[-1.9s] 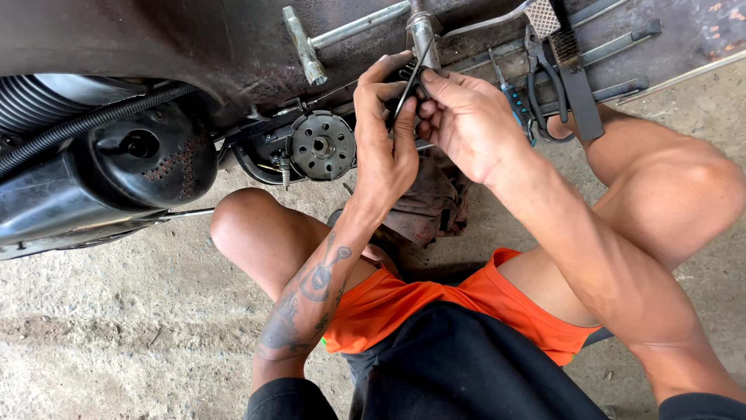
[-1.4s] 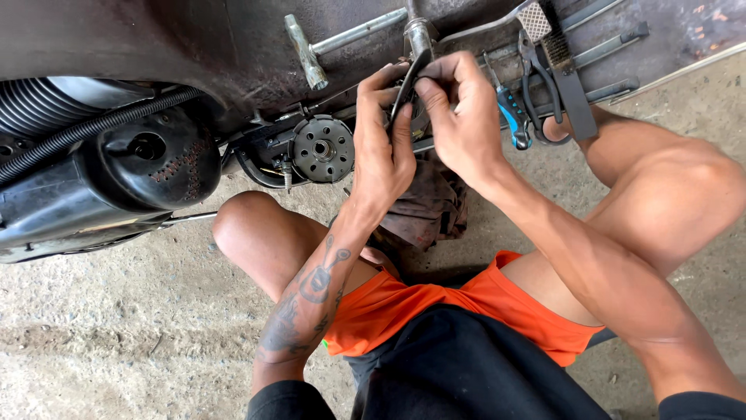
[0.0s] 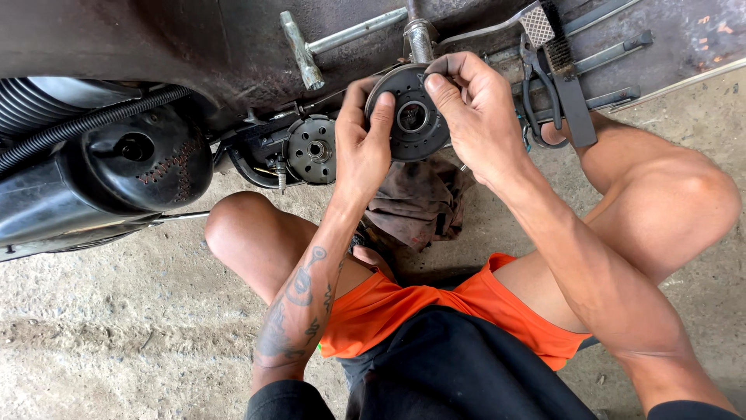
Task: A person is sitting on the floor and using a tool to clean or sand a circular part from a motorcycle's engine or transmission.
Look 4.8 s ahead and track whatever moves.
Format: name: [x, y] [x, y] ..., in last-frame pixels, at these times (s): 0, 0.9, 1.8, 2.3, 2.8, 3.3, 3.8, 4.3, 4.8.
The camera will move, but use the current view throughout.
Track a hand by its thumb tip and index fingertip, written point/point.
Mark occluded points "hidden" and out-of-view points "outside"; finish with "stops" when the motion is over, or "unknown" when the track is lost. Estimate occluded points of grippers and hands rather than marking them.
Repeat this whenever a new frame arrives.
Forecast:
round dark metal clutch plate with holes: [410, 113] [399, 104] [399, 103] [404, 91] [410, 101] [407, 112] [406, 110] [402, 106] [412, 96]
left hand: [387, 95]/[391, 88] [390, 101]/[387, 102] [402, 108]/[396, 106] [393, 96]/[392, 90] [387, 92]/[382, 93] [369, 91]/[374, 92] [386, 100]/[384, 94] [392, 103]/[387, 102] [406, 110]/[407, 104]
right hand: [430, 79]/[424, 77] [414, 88]/[419, 81] [413, 89]/[420, 81] [428, 73]/[423, 80] [454, 71]/[453, 67] [444, 84]/[441, 81] [439, 81]/[444, 75] [422, 92]/[425, 87] [426, 87]/[423, 89]

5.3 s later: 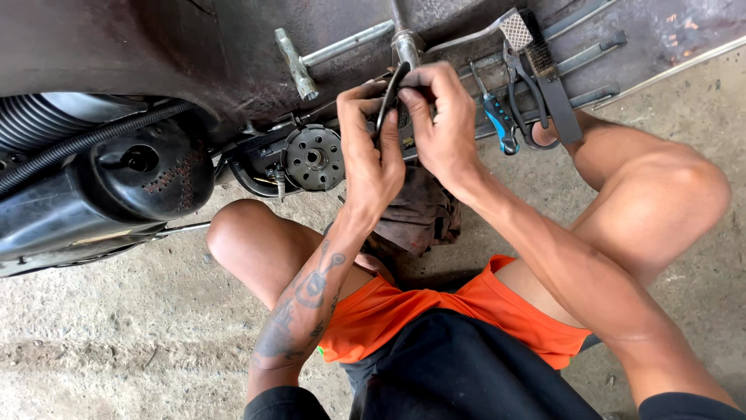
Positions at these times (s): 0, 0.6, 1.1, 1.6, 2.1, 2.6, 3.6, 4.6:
round dark metal clutch plate with holes: [392, 103] [379, 97] [390, 106] [385, 117] [388, 108] [385, 107] [383, 103] [395, 101]
small dark piece of sandpaper: hidden [416, 69] [432, 71] hidden hidden hidden hidden hidden
left hand: [389, 112]/[385, 106] [360, 96]/[354, 96] [365, 96]/[361, 100] [369, 93]/[370, 106] [369, 98]/[373, 88] [380, 106]/[381, 91] [372, 116]/[372, 90] [369, 104]/[358, 97]
right hand: [406, 89]/[408, 85] [414, 75]/[417, 76] [428, 74]/[427, 76] [413, 82]/[410, 79] [411, 82]/[415, 78] [397, 92]/[402, 85] [397, 91]/[411, 83] [444, 74]/[430, 78]

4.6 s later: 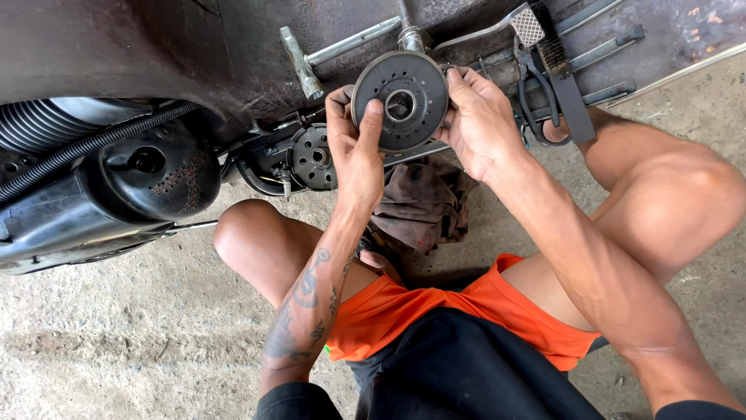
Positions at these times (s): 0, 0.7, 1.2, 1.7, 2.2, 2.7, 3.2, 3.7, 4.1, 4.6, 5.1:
round dark metal clutch plate with holes: [400, 102] [406, 117] [395, 114] [394, 110] [397, 107] [391, 102] [386, 106] [415, 112] [400, 123] [400, 118] [396, 116]
left hand: [373, 106]/[362, 98] [375, 102]/[390, 104] [371, 105]/[372, 106] [385, 111]/[385, 115] [395, 112]/[396, 108] [384, 111]/[387, 100] [356, 96]/[359, 105] [396, 104]/[402, 86] [380, 96]/[387, 111] [379, 102]/[393, 88] [385, 106]/[395, 89]
right hand: [451, 73]/[436, 77] [451, 67]/[439, 68] [406, 102]/[409, 95] [406, 94]/[412, 92] [412, 99]/[415, 95] [406, 89]/[414, 91] [432, 78]/[438, 73] [442, 80]/[443, 80] [419, 94]/[421, 92] [413, 94]/[421, 90] [402, 95]/[409, 95]

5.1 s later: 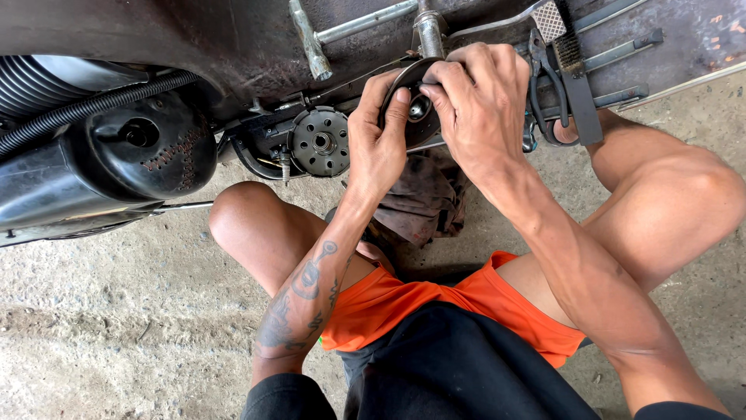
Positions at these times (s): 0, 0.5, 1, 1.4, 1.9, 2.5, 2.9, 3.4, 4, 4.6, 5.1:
round dark metal clutch plate with holes: [414, 103] [424, 85] [416, 90] [412, 82] [422, 89] [419, 93] [418, 91] [416, 90] [426, 83] [422, 88] [411, 80]
small dark piece of sandpaper: hidden hidden hidden [460, 48] [448, 61] [435, 76] [427, 83] hidden hidden hidden hidden
left hand: [405, 91]/[415, 73] [417, 95]/[423, 63] [414, 105]/[416, 67] [394, 82]/[399, 57] [395, 81]/[396, 81] [402, 85]/[397, 64] [401, 85]/[401, 60] [411, 94]/[415, 65] [419, 98]/[424, 68] [413, 95]/[422, 69] [386, 79]/[385, 64]
right hand: [423, 80]/[430, 80] [430, 80]/[429, 77] [426, 86]/[425, 83] [456, 60]/[457, 55] [446, 78]/[444, 76] [439, 84]/[442, 82] [435, 88]/[440, 84] [430, 73]/[442, 71] [437, 75]/[436, 69] [438, 74]/[439, 73] [455, 57]/[458, 52]

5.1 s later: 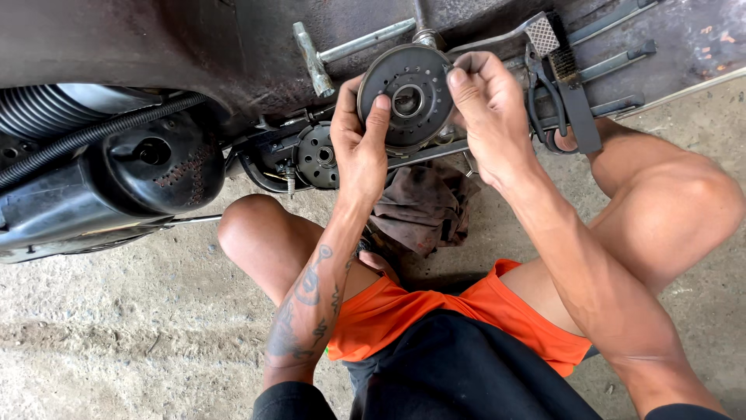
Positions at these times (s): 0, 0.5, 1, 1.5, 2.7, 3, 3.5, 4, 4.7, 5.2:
round dark metal clutch plate with holes: [407, 97] [423, 113] [417, 112] [413, 108] [415, 107] [421, 111] [420, 115] [415, 115] stops
small dark piece of sandpaper: hidden hidden [424, 95] hidden [469, 53] hidden hidden hidden hidden [462, 50]
left hand: [382, 97]/[382, 82] [406, 104]/[409, 96] [403, 105]/[409, 86] [408, 110]/[413, 84] [392, 108]/[394, 84] [404, 105]/[389, 101] [408, 110]/[388, 103] [409, 114]/[411, 95] [414, 110]/[414, 90] [397, 107]/[395, 90]
right hand: [448, 74]/[451, 69] [446, 81]/[446, 82] [430, 96]/[434, 96] [420, 94]/[434, 89] [477, 55]/[479, 53] [451, 85]/[450, 82] [439, 100]/[441, 96] [433, 105]/[436, 100] [428, 89]/[434, 89] [459, 64]/[456, 50]

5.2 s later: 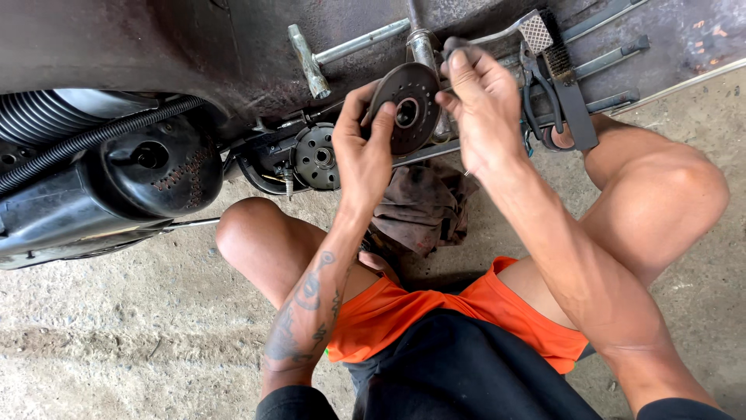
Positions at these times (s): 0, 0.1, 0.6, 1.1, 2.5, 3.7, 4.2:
round dark metal clutch plate with holes: [404, 110] [402, 107] [430, 96] [415, 109] [415, 100] [432, 109] [428, 112]
small dark piece of sandpaper: [453, 48] [456, 45] [438, 68] [421, 92] hidden hidden hidden
left hand: [391, 105]/[388, 89] [380, 104]/[375, 89] [397, 99]/[402, 87] [393, 104]/[398, 94] [405, 107]/[407, 83] [411, 106]/[406, 101] [411, 108]/[409, 100]
right hand: [451, 62]/[448, 49] [446, 64]/[445, 50] [448, 75]/[447, 73] [427, 89]/[435, 90] [430, 84]/[430, 82] [444, 90]/[446, 89] [440, 91]/[442, 90]

